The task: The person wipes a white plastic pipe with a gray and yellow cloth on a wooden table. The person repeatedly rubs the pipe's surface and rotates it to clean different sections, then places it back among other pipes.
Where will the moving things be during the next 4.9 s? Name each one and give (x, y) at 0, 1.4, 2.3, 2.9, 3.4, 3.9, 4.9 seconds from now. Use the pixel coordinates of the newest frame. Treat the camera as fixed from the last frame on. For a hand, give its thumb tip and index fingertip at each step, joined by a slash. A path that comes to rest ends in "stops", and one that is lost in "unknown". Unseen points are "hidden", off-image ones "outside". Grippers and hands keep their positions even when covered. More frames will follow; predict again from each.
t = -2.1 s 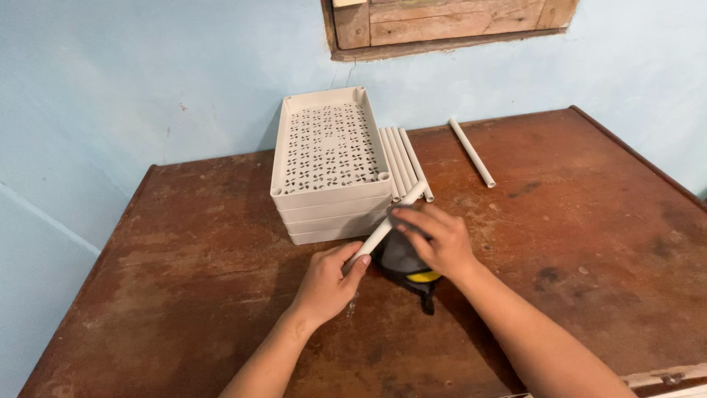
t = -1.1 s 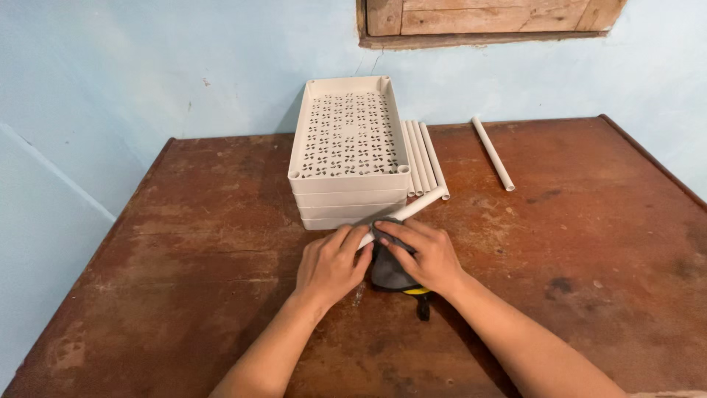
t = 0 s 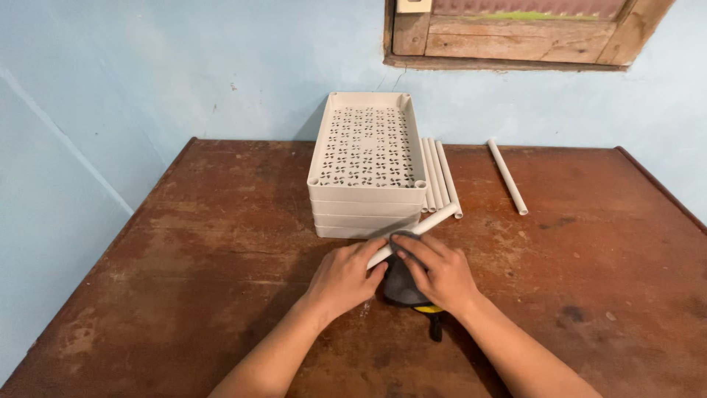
gray and yellow cloth: (410, 282) (415, 276) (435, 253) (407, 275) (440, 253) (431, 257) (426, 257)
left hand: (385, 264)/(386, 237) (380, 260)/(372, 250) (382, 268)/(375, 257) (381, 269)/(372, 253) (388, 272)/(379, 266) (375, 261)/(372, 249) (377, 259)/(372, 246)
right hand: (406, 252)/(400, 234) (401, 249)/(398, 231) (434, 221)/(434, 206) (401, 253)/(397, 235) (437, 223)/(438, 208) (427, 227)/(428, 212) (426, 226)/(427, 213)

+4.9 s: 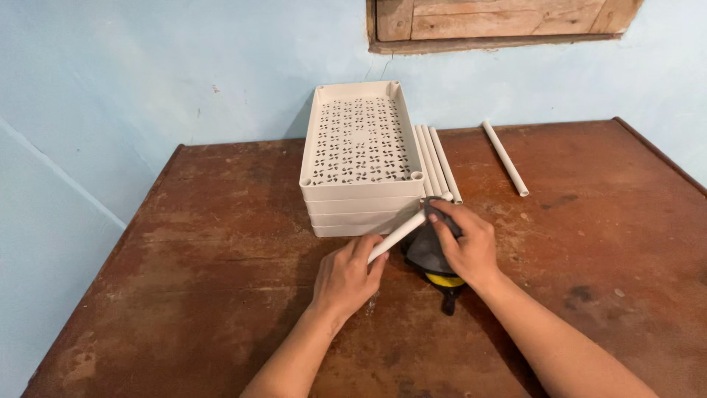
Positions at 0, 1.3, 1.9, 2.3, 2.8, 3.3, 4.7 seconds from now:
gray and yellow cloth: (434, 250) (440, 241) (435, 250) (411, 263) (432, 242) (432, 254) (447, 244)
left hand: (384, 254)/(378, 241) (390, 261)/(387, 267) (381, 256)/(380, 245) (379, 253)/(372, 244) (383, 258)/(378, 250) (380, 248)/(376, 245) (383, 251)/(390, 271)
right hand: (433, 218)/(433, 204) (441, 208)/(439, 193) (433, 211)/(431, 194) (406, 234)/(402, 217) (436, 212)/(435, 197) (429, 222)/(426, 206) (446, 215)/(445, 199)

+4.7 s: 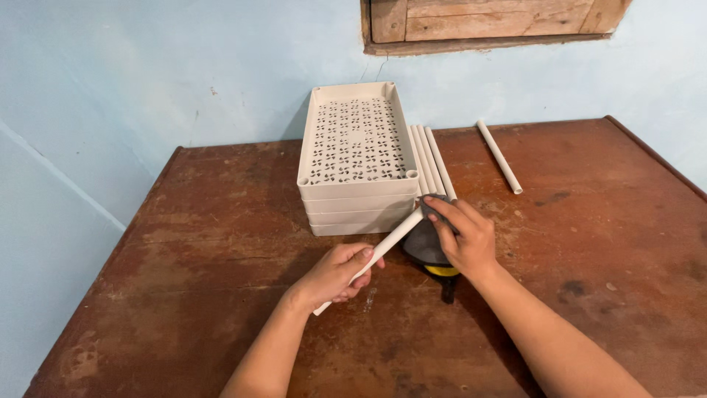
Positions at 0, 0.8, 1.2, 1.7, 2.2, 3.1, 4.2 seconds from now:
gray and yellow cloth: (432, 242) (403, 260) (426, 242) (402, 265) (417, 249) (416, 246) (432, 240)
left hand: (369, 251)/(377, 271) (372, 254)/(369, 255) (372, 254)/(371, 233) (373, 254)/(369, 231) (373, 253)/(368, 242) (376, 259)/(377, 253) (371, 258)/(364, 247)
right hand: (430, 214)/(428, 198) (395, 236)/(390, 220) (423, 215)/(417, 198) (392, 242)/(384, 226) (421, 218)/(432, 204) (413, 222)/(416, 207) (429, 212)/(431, 198)

